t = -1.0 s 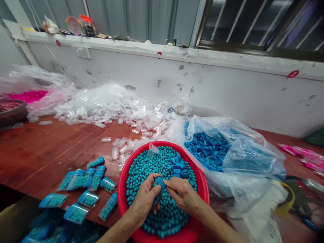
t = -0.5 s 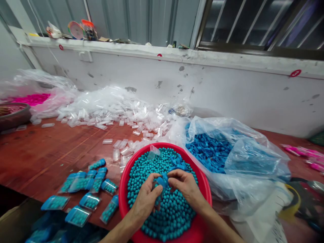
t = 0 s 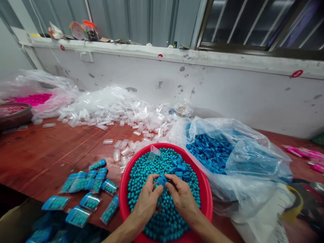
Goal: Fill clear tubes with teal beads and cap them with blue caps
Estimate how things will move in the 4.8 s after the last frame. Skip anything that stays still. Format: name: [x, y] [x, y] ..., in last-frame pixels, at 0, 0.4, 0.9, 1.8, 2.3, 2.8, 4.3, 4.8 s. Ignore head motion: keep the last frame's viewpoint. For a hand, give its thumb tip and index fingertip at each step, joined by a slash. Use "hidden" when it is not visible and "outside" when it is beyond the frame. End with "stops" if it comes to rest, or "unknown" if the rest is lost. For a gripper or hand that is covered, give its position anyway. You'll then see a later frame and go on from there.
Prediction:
clear tube of teal beads: [158, 191] [160, 191] [161, 192] [164, 195] [167, 196] [164, 197] [165, 193] [159, 194]
blue cap: [161, 181] [162, 180] [162, 182] [164, 186] [166, 187] [168, 191] [165, 184] [159, 187]
left hand: [163, 184]/[161, 178] [163, 184]/[159, 176] [167, 186]/[167, 179] [170, 189]/[170, 185] [175, 193]/[173, 188] [168, 201]/[169, 191] [171, 189]/[172, 181] [160, 191]/[162, 185]
right hand: [167, 184]/[162, 177] [167, 185]/[163, 178] [160, 210]/[160, 178] [163, 213]/[162, 182] [164, 213]/[163, 181] [170, 193]/[163, 186] [162, 215]/[166, 178] [158, 219]/[160, 181]

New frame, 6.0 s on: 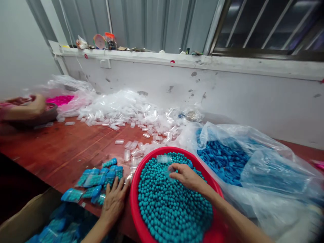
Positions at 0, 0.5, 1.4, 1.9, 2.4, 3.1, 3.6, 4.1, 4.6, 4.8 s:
clear plastic tube: [173, 175] [170, 194] [174, 193] [172, 192] [169, 192] [170, 191] [171, 192] [171, 195] [171, 192] [172, 196]
blue cap: hidden hidden hidden hidden [186, 182] [175, 181] [177, 184] [176, 188] [176, 182] [176, 186]
left hand: [123, 192]/[131, 181] [144, 177]/[147, 171] [176, 187]/[175, 189] [175, 185]/[172, 186] [174, 184]/[171, 186] [174, 186]/[173, 183] [176, 191]/[176, 180] [178, 199]/[175, 180] [176, 187]/[175, 179] [178, 193]/[176, 185]
right hand: [172, 175]/[169, 175] [166, 196]/[166, 193] [178, 198]/[172, 181] [193, 183]/[188, 177] [185, 168]/[185, 167] [178, 180]/[172, 178] [181, 185]/[174, 181] [180, 188]/[175, 196] [185, 189]/[179, 180] [183, 184]/[179, 172]

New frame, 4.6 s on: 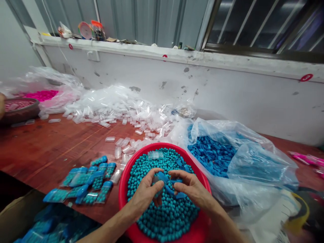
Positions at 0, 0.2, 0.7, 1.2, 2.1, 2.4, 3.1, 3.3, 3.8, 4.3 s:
clear plastic tube: [158, 188] [159, 191] [161, 190] [163, 190] [98, 177] [93, 173] stops
clear plastic tube: [155, 155] [155, 155] [155, 155] [155, 155] [155, 155] [153, 154] [167, 188] [166, 201] [156, 197] [158, 187]
blue cap: [162, 178] [162, 182] [162, 180] [164, 181] [102, 170] [99, 167] stops
clear plastic tube: hidden hidden hidden hidden hidden hidden [149, 166] [156, 159] [161, 155] [161, 155]
left hand: [164, 182]/[163, 174] [166, 188]/[164, 180] [165, 186]/[167, 179] [167, 187]/[168, 182] [102, 170]/[103, 165] [122, 166]/[122, 158] [151, 163]/[150, 167] [154, 155]/[155, 152] [143, 161]/[144, 157] [161, 183]/[158, 184]
right hand: [172, 183]/[167, 175] [171, 179]/[168, 168] [158, 209]/[160, 176] [159, 207]/[161, 178] [172, 171]/[169, 171] [158, 158]/[155, 155] [166, 193]/[165, 196] [169, 205]/[170, 209] [153, 194]/[153, 194] [159, 188]/[158, 183]

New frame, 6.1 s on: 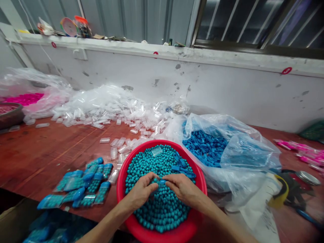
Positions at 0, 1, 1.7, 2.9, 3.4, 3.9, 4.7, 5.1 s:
clear plastic tube: [158, 184] [149, 177] [153, 181] [155, 184] [158, 183] [159, 184] hidden hidden
clear plastic tube: [157, 151] [157, 151] [157, 151] [157, 151] [157, 151] [157, 151] [156, 150] [161, 180]
left hand: [160, 184]/[159, 182] [152, 170]/[152, 170] [158, 178]/[157, 178] [160, 178]/[159, 173] [162, 178]/[161, 168] [164, 179]/[164, 176] [116, 171]/[116, 161] [144, 173]/[148, 164]

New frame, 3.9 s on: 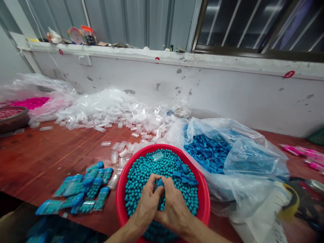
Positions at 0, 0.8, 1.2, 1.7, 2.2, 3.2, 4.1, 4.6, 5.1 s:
clear plastic tube: [158, 156] [157, 154] [160, 187] [157, 186] [155, 185] [155, 189] [155, 191] [157, 190] [158, 191]
left hand: [164, 185]/[164, 182] [115, 176]/[116, 166] [144, 178]/[148, 169] [142, 171]/[144, 166] [159, 182]/[159, 184] [161, 185]/[161, 183] [161, 182]/[160, 179] [163, 185]/[163, 176] [165, 184]/[165, 183]
right hand: [154, 209]/[159, 179] [159, 156]/[156, 157] [165, 186]/[164, 188] [152, 188]/[154, 185] [157, 193]/[158, 188] [164, 183]/[159, 181] [167, 180]/[166, 169] [153, 209]/[158, 174] [152, 209]/[157, 176]

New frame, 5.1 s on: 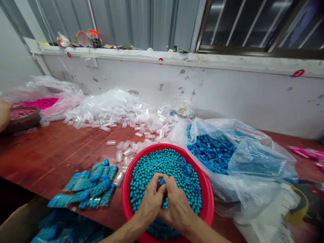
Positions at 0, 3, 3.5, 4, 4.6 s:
bunch of empty clear tubes: hidden [136, 144] [143, 140] [148, 136] [161, 139]
right hand: [155, 207]/[160, 175] [164, 178]/[158, 172] [147, 139]/[148, 139] [149, 136]/[150, 135] [164, 139]/[162, 139]

